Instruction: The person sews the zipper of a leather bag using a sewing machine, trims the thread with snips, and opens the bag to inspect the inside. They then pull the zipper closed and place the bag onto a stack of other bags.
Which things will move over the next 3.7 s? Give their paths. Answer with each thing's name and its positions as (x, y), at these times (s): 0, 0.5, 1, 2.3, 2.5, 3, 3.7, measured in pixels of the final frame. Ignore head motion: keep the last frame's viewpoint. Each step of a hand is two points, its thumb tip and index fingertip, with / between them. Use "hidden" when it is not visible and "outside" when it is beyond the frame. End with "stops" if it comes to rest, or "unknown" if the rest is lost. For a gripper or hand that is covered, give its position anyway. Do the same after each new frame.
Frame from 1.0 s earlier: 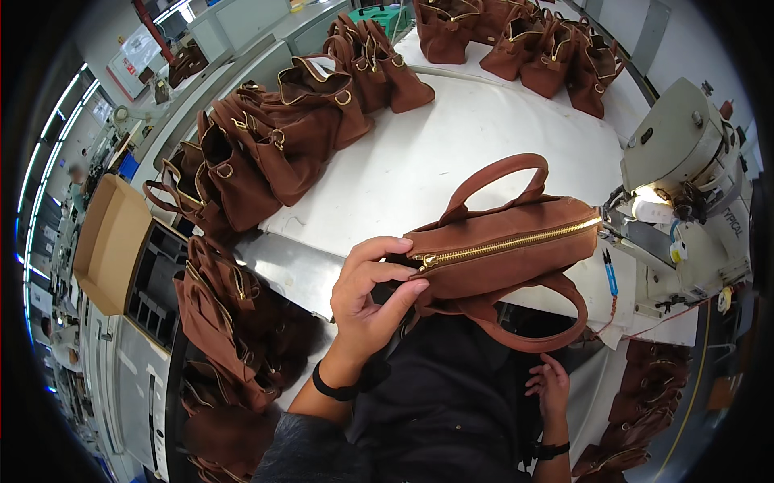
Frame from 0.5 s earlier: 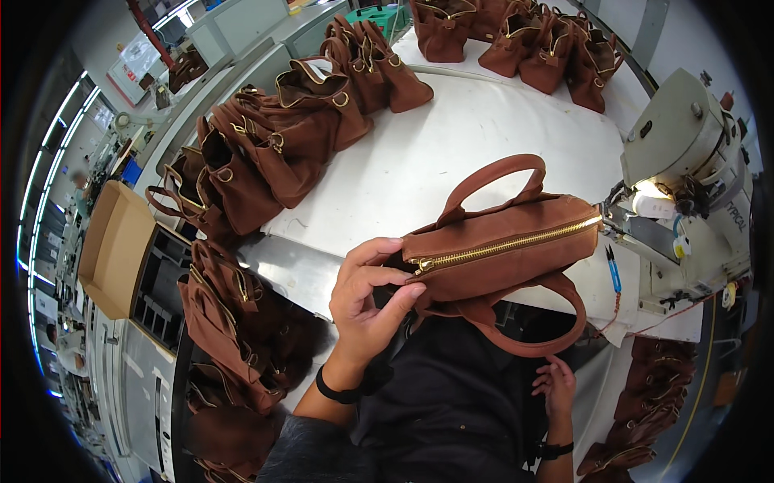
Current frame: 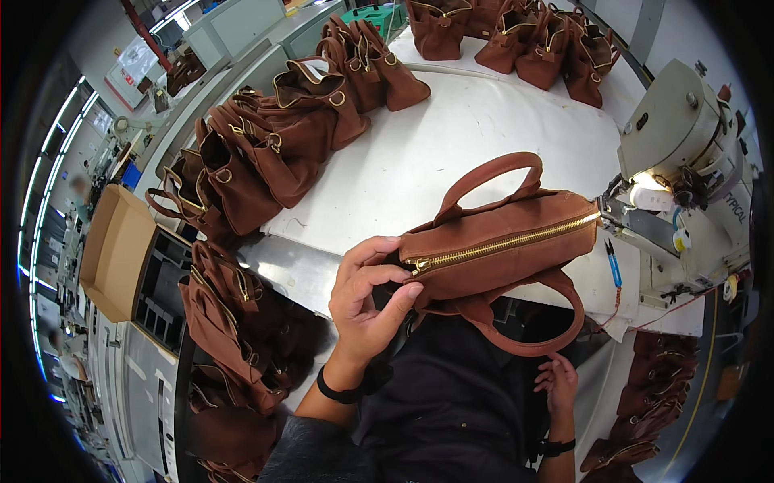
brown leather handbag with gold zipper: (499, 251) (500, 256) (498, 263) (498, 261) (498, 258) (498, 254) (483, 282)
left hand: (419, 287)/(406, 275) (420, 293)/(407, 282) (431, 312)/(416, 301) (420, 307)/(415, 295) (420, 307)/(411, 295) (418, 285)/(419, 264) (394, 197)/(404, 202)
right hand: (556, 360)/(548, 353) (557, 360)/(549, 354) (559, 359)/(551, 354) (559, 359)/(551, 353) (557, 359)/(550, 354) (549, 364)/(543, 357) (498, 385)/(540, 322)

